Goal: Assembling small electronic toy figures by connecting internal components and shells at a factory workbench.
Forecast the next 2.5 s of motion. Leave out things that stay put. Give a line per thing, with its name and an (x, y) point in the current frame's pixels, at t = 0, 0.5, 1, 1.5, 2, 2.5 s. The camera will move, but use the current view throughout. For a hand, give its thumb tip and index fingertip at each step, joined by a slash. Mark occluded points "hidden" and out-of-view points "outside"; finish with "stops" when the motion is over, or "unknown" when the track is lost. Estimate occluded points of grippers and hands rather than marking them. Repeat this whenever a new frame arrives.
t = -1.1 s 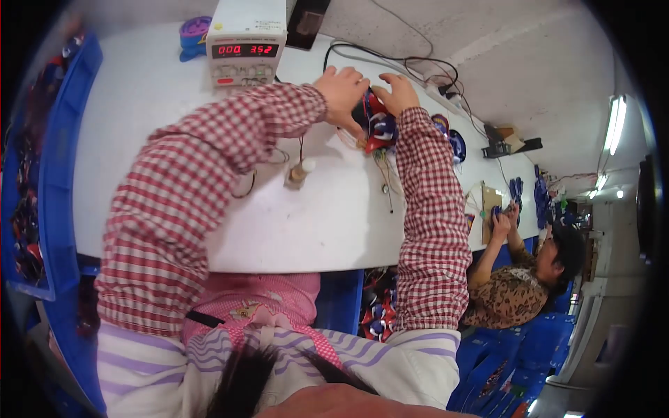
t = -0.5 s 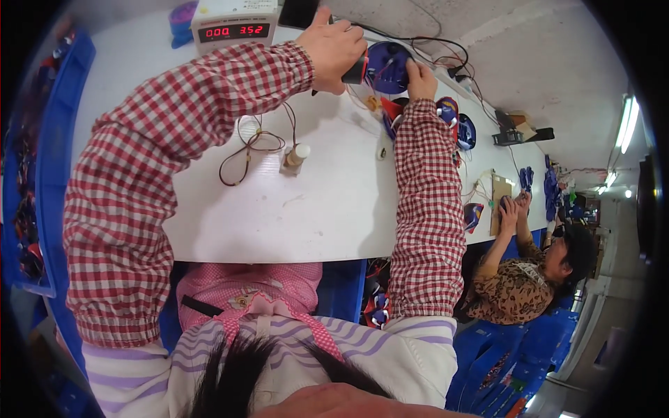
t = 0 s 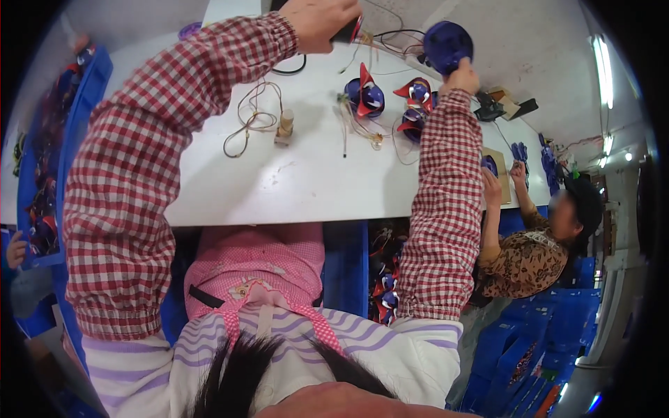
red and purple toy figure with wires: (346, 25) (310, 1) (102, 165) (128, 168) (135, 165) (140, 168)
round purple toy base: (447, 47) (518, 80) (293, 158) (252, 174) stops
left hand: (322, 40)/(344, 25) (265, 37)/(275, 2) (104, 169)/(112, 118) (139, 163)/(136, 156) (142, 126)/(139, 149) (106, 127)/(103, 115)
right hand: (458, 58)/(452, 61) (536, 98)/(527, 93) (331, 128)/(326, 128) (279, 160)/(281, 160) (307, 144)/(323, 131) (286, 119)/(299, 114)

